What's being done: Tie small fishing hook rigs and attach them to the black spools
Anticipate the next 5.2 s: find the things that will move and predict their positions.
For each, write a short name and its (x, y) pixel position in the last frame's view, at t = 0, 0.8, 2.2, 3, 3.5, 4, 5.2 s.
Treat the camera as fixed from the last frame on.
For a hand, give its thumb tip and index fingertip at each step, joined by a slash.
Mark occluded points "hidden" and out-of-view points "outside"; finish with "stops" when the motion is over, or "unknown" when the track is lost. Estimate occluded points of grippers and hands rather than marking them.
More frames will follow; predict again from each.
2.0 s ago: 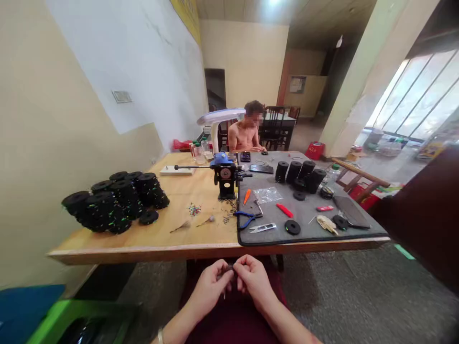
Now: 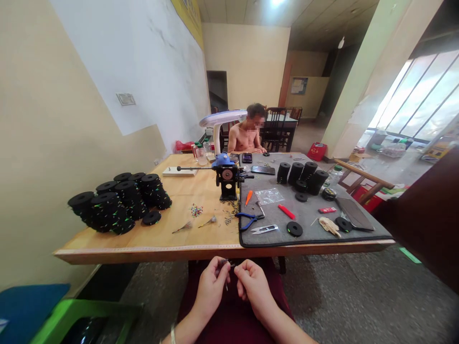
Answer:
dark bundle of line stoppers on wires: (224, 266) (226, 266) (231, 274) (230, 279) (227, 276) (224, 275) (218, 264)
left hand: (230, 263)/(228, 269) (232, 265)/(231, 270) (237, 271)/(236, 278) (237, 278)/(237, 287) (235, 275)/(234, 282) (233, 274)/(233, 280) (227, 262)/(226, 267)
right hand: (235, 263)/(239, 275) (234, 262)/(239, 273) (240, 263)/(242, 267) (240, 261)/(243, 266) (240, 262)/(243, 268) (237, 264)/(241, 270) (239, 278)/(241, 280)

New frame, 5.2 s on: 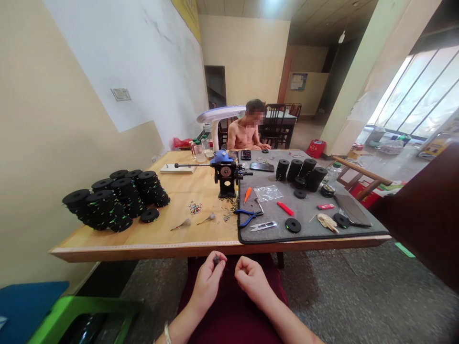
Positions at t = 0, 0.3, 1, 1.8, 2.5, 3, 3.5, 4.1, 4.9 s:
dark bundle of line stoppers on wires: (217, 261) (207, 254) (219, 261) (212, 224) (207, 202) stops
silver thread snips: (264, 226) (264, 226) (264, 226) (264, 226) (264, 226) (264, 226) (264, 226) (260, 226) (245, 262)
thin fishing line rig with beads: hidden hidden hidden hidden (244, 255) (243, 258) (241, 261) (234, 277) (221, 278)
left hand: (226, 259)/(225, 263) (215, 253)/(216, 254) (234, 259)/(233, 263) (208, 207)/(210, 206) (244, 254)/(242, 253) (243, 257)/(245, 257) (241, 256)/(239, 262) (230, 252)/(228, 257) (231, 254)/(229, 262)
right hand: (238, 275)/(239, 277) (239, 273)/(242, 275) (234, 261)/(238, 269) (244, 256)/(245, 263) (244, 254)/(245, 264) (244, 256)/(245, 265) (242, 259)/(241, 268) (271, 226)/(267, 229) (248, 261)/(243, 279)

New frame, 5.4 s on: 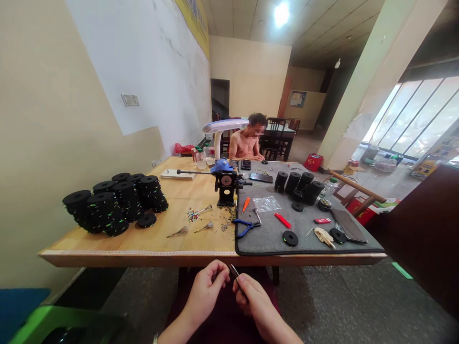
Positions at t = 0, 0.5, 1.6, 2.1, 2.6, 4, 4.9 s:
silver thread snips: (236, 273) (239, 270) (269, 236) stops
thin fishing line rig with beads: (224, 281) (221, 290) (228, 268) (226, 271) (226, 268) (226, 269) hidden
left hand: (231, 270)/(228, 280) (231, 271)/(228, 280) (230, 261)/(225, 271) (228, 258)/(223, 265) (230, 257)/(225, 262) (231, 251)/(226, 258) (204, 233)/(206, 226)
right hand: (239, 274)/(236, 292) (242, 271)/(241, 287) (226, 270)/(229, 273) (227, 273)/(229, 276) (230, 277)/(227, 277) (227, 278)/(228, 280) (225, 260)/(229, 268)

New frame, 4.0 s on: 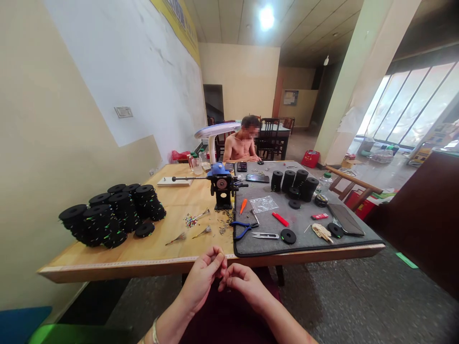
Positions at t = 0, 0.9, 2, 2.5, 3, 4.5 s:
grey bundle of line stoppers on wires: (205, 231) (205, 231) (218, 275) (217, 274) (211, 275) (210, 274)
thin fishing line rig with beads: (223, 271) hidden hidden hidden hidden (218, 283)
left hand: (226, 253)/(222, 260) (201, 237)/(203, 230) (224, 279)/(223, 280) (223, 277)/(222, 278) (219, 274)/(218, 279) (218, 273)/(217, 278)
right hand: (224, 280)/(226, 282) (222, 263)/(227, 270) (220, 269)/(225, 276) (221, 270)/(227, 277) (220, 273)/(226, 281) (217, 279)/(224, 286)

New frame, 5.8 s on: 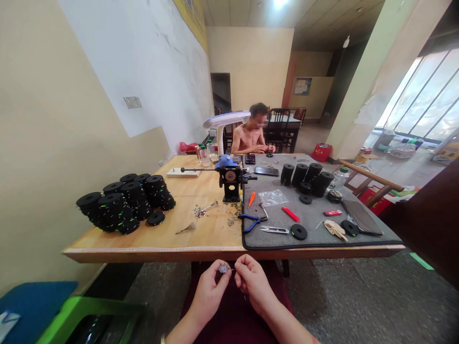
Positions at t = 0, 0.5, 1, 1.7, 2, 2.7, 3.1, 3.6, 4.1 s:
grey bundle of line stoppers on wires: (224, 270) (220, 267) (222, 262) (214, 250) (214, 248) (226, 223) (221, 221) stops
thin fishing line rig with beads: (234, 269) (234, 267) (233, 264) hidden hidden hidden (241, 255) (240, 258) (236, 258)
left hand: (232, 268)/(231, 274) (233, 265)/(231, 270) (234, 263)/(233, 267) (230, 251)/(225, 256) (229, 247)/(224, 253) (223, 224)/(227, 215) (244, 254)/(243, 259) (241, 247)/(238, 256) (235, 240)/(233, 246)
right hand: (235, 260)/(239, 266) (235, 257)/(239, 264) (232, 265)/(237, 268) (237, 269)/(238, 272) (236, 265)/(237, 271) (242, 256)/(243, 262) (241, 256)/(242, 263) (242, 255)/(238, 265) (242, 259)/(238, 267)

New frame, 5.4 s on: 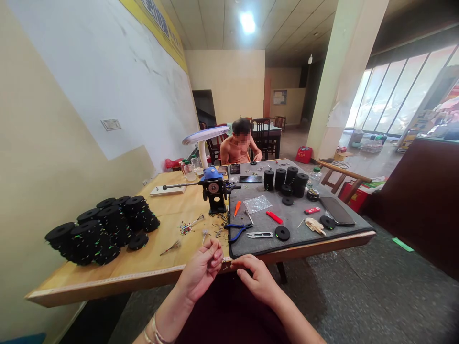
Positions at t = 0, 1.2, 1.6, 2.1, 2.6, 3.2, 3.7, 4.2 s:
right hand: (238, 271)/(230, 267) (232, 268)/(227, 266) (229, 268)/(228, 273) (230, 270)/(226, 271) (226, 269)/(227, 275) (224, 266)/(225, 266) (226, 271)/(227, 276) (224, 264)/(224, 265)

